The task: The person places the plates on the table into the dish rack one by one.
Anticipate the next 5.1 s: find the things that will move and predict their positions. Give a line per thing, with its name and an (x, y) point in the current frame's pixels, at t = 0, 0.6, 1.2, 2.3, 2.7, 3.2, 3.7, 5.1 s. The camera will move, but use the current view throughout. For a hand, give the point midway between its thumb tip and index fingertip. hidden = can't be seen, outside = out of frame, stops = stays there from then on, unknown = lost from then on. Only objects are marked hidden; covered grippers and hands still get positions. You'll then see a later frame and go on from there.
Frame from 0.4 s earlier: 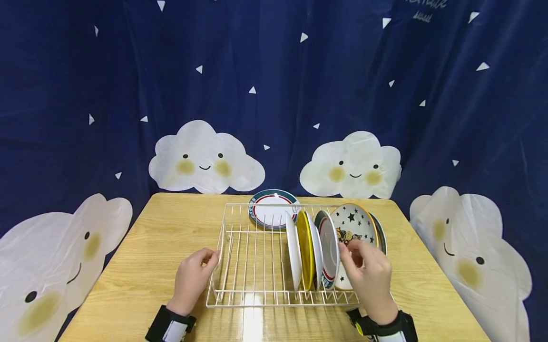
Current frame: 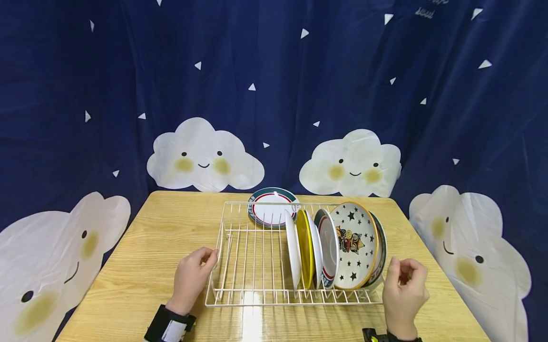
left hand: (219, 254) (219, 254) (217, 244) (228, 212) (232, 193) (243, 188) (247, 187) unknown
right hand: (402, 261) (388, 280) (384, 282) stops

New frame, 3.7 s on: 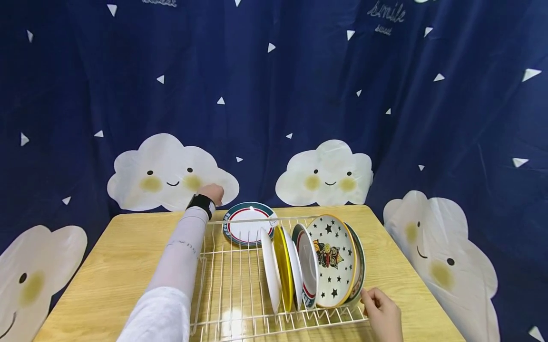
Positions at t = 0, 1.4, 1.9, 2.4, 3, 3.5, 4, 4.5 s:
teal-rimmed plate with red ring: (249, 224) (249, 224) (250, 224) (252, 222) (251, 209) (238, 191) (225, 175) (211, 185)

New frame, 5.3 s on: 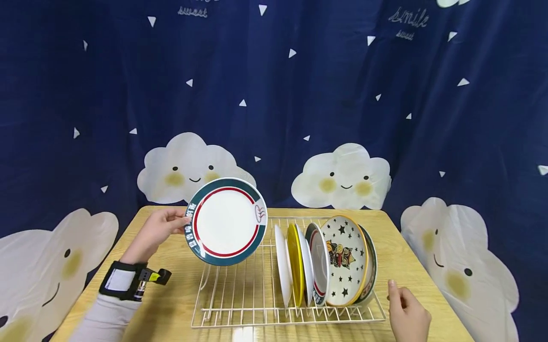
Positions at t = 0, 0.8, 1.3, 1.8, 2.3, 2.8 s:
teal-rimmed plate with red ring: (226, 221) (248, 252) (260, 248) (268, 248) (262, 260) hidden
left hand: (193, 218) (215, 246) (213, 249) (210, 265) (209, 265) unknown
right hand: (391, 289) (286, 274) (298, 261) (292, 260) (275, 260) unknown

